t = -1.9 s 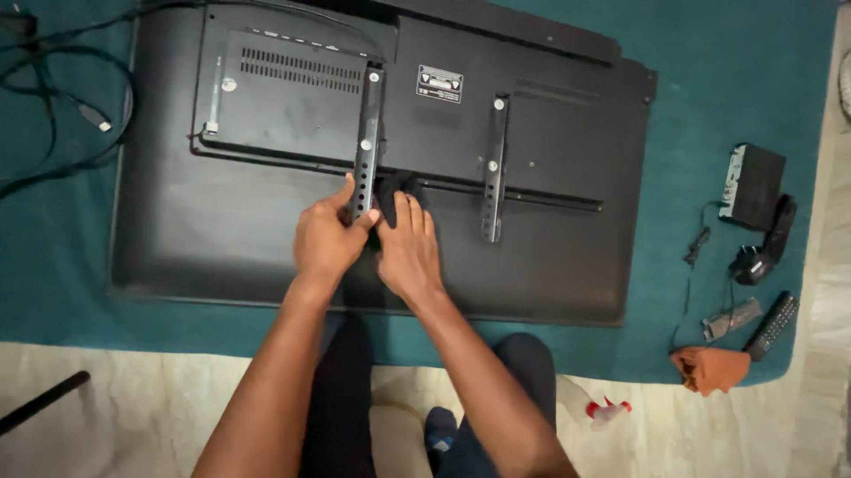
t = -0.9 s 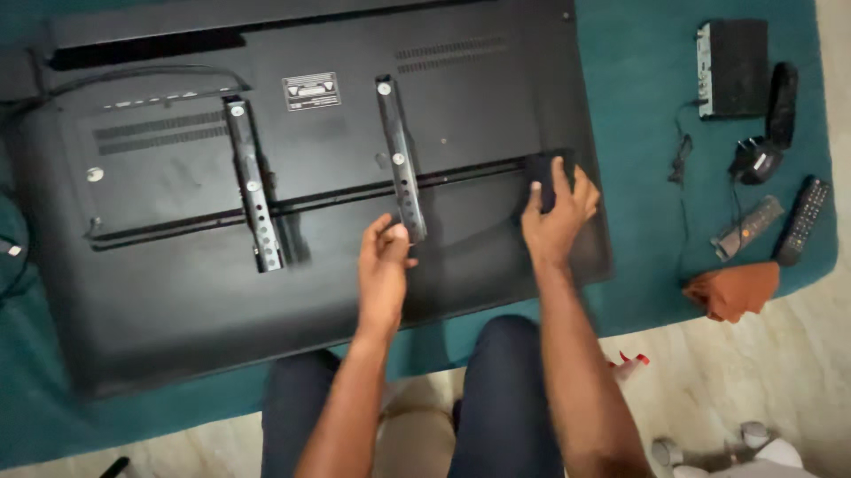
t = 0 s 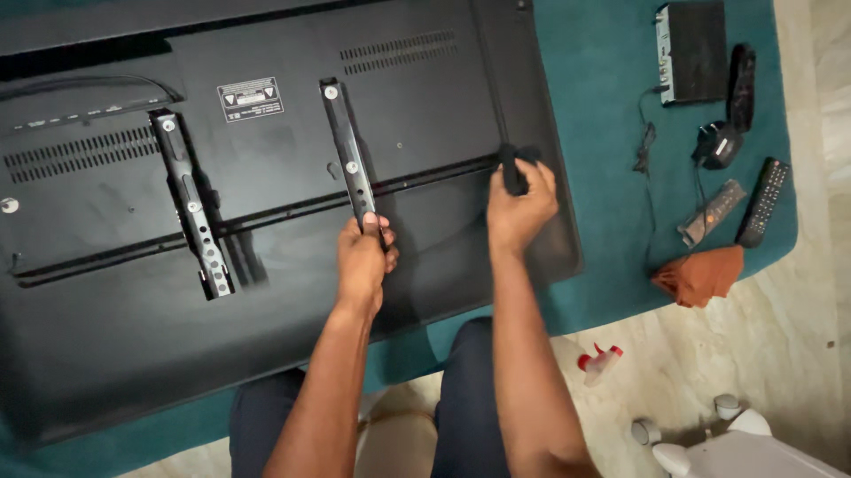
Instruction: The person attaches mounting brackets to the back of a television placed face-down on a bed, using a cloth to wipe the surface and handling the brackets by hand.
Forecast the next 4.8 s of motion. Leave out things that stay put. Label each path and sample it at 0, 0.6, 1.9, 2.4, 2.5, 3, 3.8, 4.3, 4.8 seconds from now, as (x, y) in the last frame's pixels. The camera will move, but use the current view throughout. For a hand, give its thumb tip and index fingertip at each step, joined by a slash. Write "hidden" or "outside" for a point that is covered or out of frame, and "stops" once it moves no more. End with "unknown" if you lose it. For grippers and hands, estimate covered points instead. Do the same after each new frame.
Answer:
dark wiping cloth: (517, 171) (511, 180) (484, 184) (435, 218) (482, 203) (489, 179) (501, 147) (488, 152) (483, 157)
left hand: (370, 213)/(382, 227) (372, 213)/(383, 225) (369, 214)/(378, 226) (363, 213)/(374, 224) (361, 214)/(373, 226) (375, 207)/(333, 199) (493, 111)/(458, 52) (479, 115)/(466, 94) (470, 115)/(464, 83)
right hand: (503, 168)/(517, 161) (500, 174)/(514, 165) (492, 174)/(509, 170) (424, 207)/(434, 196) (478, 197)/(499, 194) (472, 193)/(497, 155) (493, 162)/(499, 129) (480, 163)/(484, 134) (470, 168)/(478, 130)

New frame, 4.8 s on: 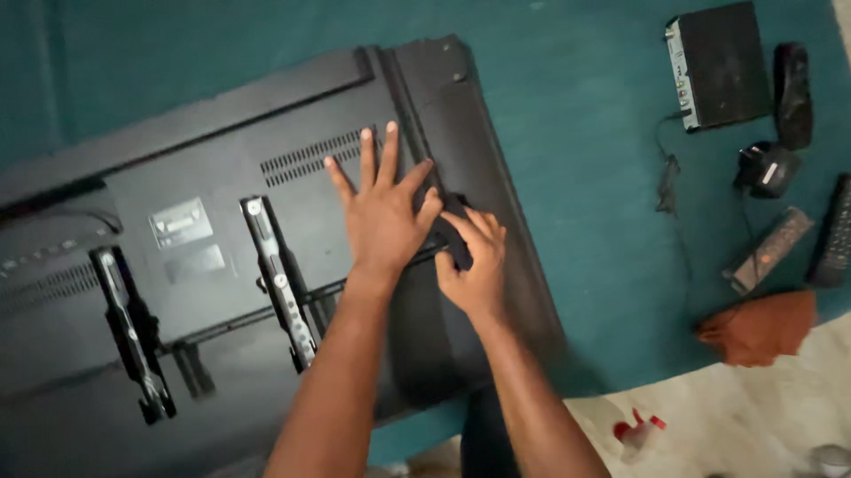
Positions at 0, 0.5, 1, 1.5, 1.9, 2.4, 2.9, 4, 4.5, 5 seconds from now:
dark wiping cloth: (456, 235) (468, 217) (427, 169) (368, 62) (409, 130) (453, 241) (415, 179) (457, 242) (412, 159) (365, 37)
left hand: (434, 193)/(422, 159) (409, 169)/(377, 131) (410, 184)/(398, 144) (406, 190)/(382, 153) (403, 187)/(380, 148) (395, 177)/(372, 137) stops
right hand: (445, 248)/(443, 210) (472, 241)/(460, 207) (441, 199)/(428, 160) (373, 81)/(363, 49) (422, 153)/(398, 121) (467, 272)/(443, 245) (421, 190)/(412, 162) (471, 264)/(441, 234) (431, 173)/(412, 139) (385, 47)/(365, 21)

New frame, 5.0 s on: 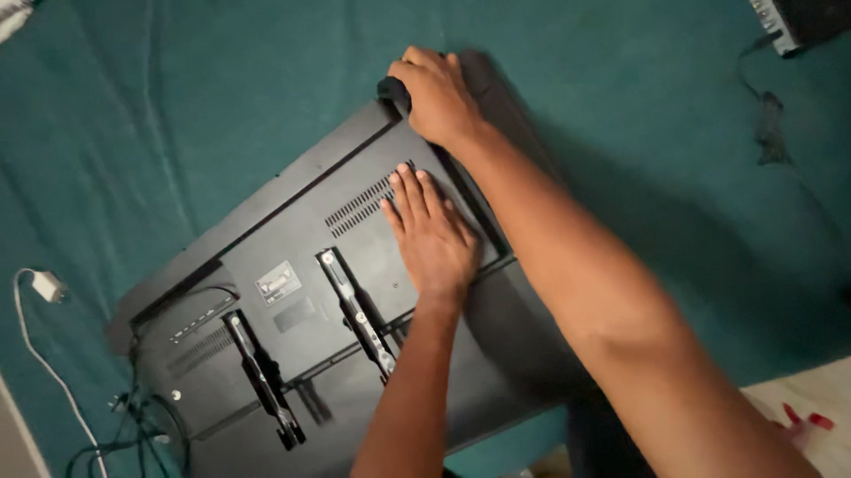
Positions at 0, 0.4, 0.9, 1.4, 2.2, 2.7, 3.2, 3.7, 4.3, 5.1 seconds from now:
dark wiping cloth: (396, 93) (499, 225) (520, 263) (512, 273) (453, 152) (437, 126) (548, 267) (593, 254) (587, 228) (480, 123)
right hand: (416, 94)/(393, 80) (511, 247)/(479, 213) (520, 286)/(497, 258) (507, 286)/(495, 267) (465, 166)/(432, 133) (457, 140)/(418, 109) (557, 297)/(524, 259) (620, 248)/(586, 217) (563, 245)/(544, 216) (479, 137)/(451, 118)

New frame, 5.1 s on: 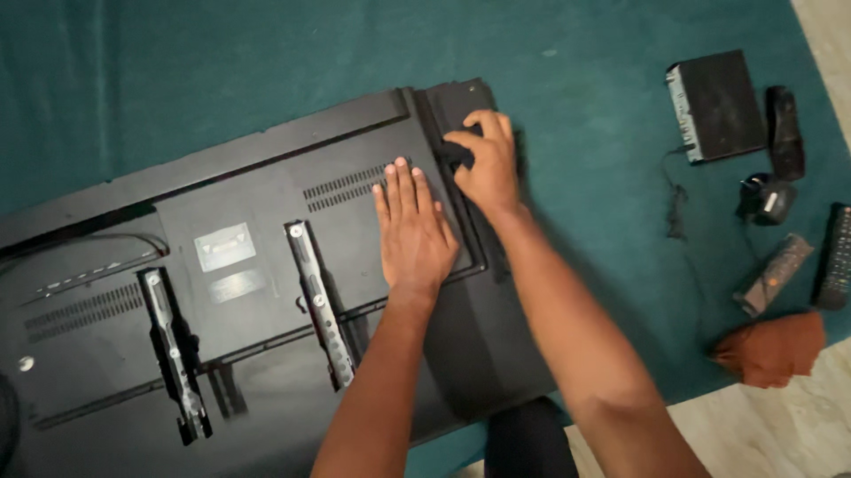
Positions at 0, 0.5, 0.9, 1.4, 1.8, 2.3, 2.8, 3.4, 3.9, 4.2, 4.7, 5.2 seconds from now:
dark wiping cloth: (471, 149) (496, 158) (523, 260) (487, 174) (493, 138) (482, 145) (492, 135) (475, 139) (477, 96) (485, 107) (482, 110) (484, 125)
right hand: (464, 161)/(448, 135) (482, 158)/(488, 129) (504, 273)/(495, 250) (466, 174)/(474, 154) (471, 137)/(483, 127) (463, 146)/(469, 132) (476, 131)/(485, 119) (453, 133)/(454, 114) (450, 93)/(444, 76) (458, 108)/(448, 93) (460, 104)/(447, 92) (462, 134)/(449, 122)

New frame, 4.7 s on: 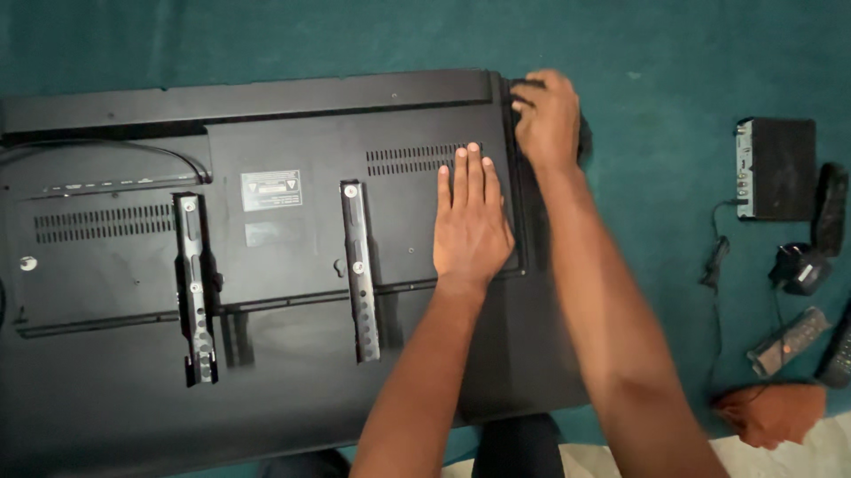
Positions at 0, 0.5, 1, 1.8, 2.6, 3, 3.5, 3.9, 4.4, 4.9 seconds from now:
dark wiping cloth: (548, 116) (551, 131) (546, 121) (559, 108) (562, 86) (562, 161) (564, 145) stops
right hand: (527, 104)/(519, 89) (525, 135)/(517, 119) (524, 124)/(515, 109) (546, 103)/(551, 82) (547, 92)/(559, 71) (540, 158)/(546, 143) (553, 142)/(562, 129) (564, 134)/(573, 124) (550, 133)/(562, 121) (548, 132)/(559, 121)

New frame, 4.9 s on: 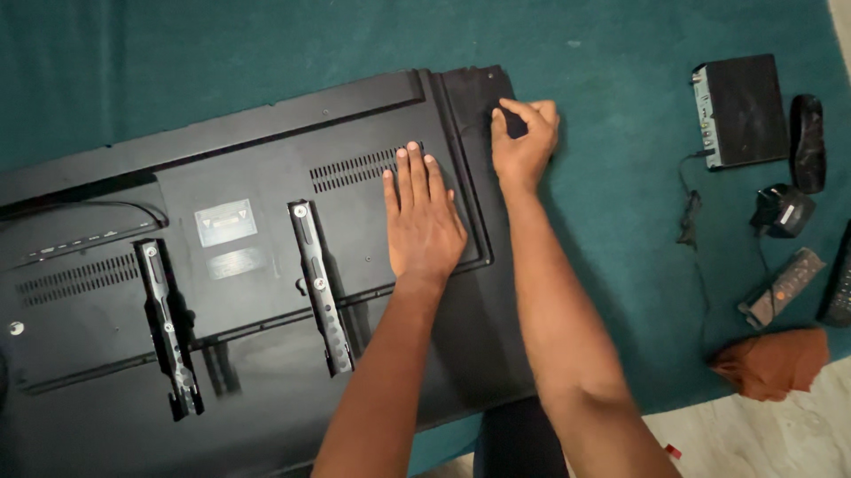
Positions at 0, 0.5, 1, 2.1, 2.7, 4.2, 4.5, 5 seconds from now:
dark wiping cloth: (513, 123) (524, 117) (528, 118) (513, 63) (532, 125) (602, 329) (616, 386) (591, 301)
right hand: (493, 115)/(500, 102) (515, 109)/(522, 99) (511, 110)/(522, 98) (502, 60)/(508, 48) (514, 119)/(523, 113) (577, 324)/(583, 312) (593, 376)/(598, 366) (571, 286)/(582, 282)

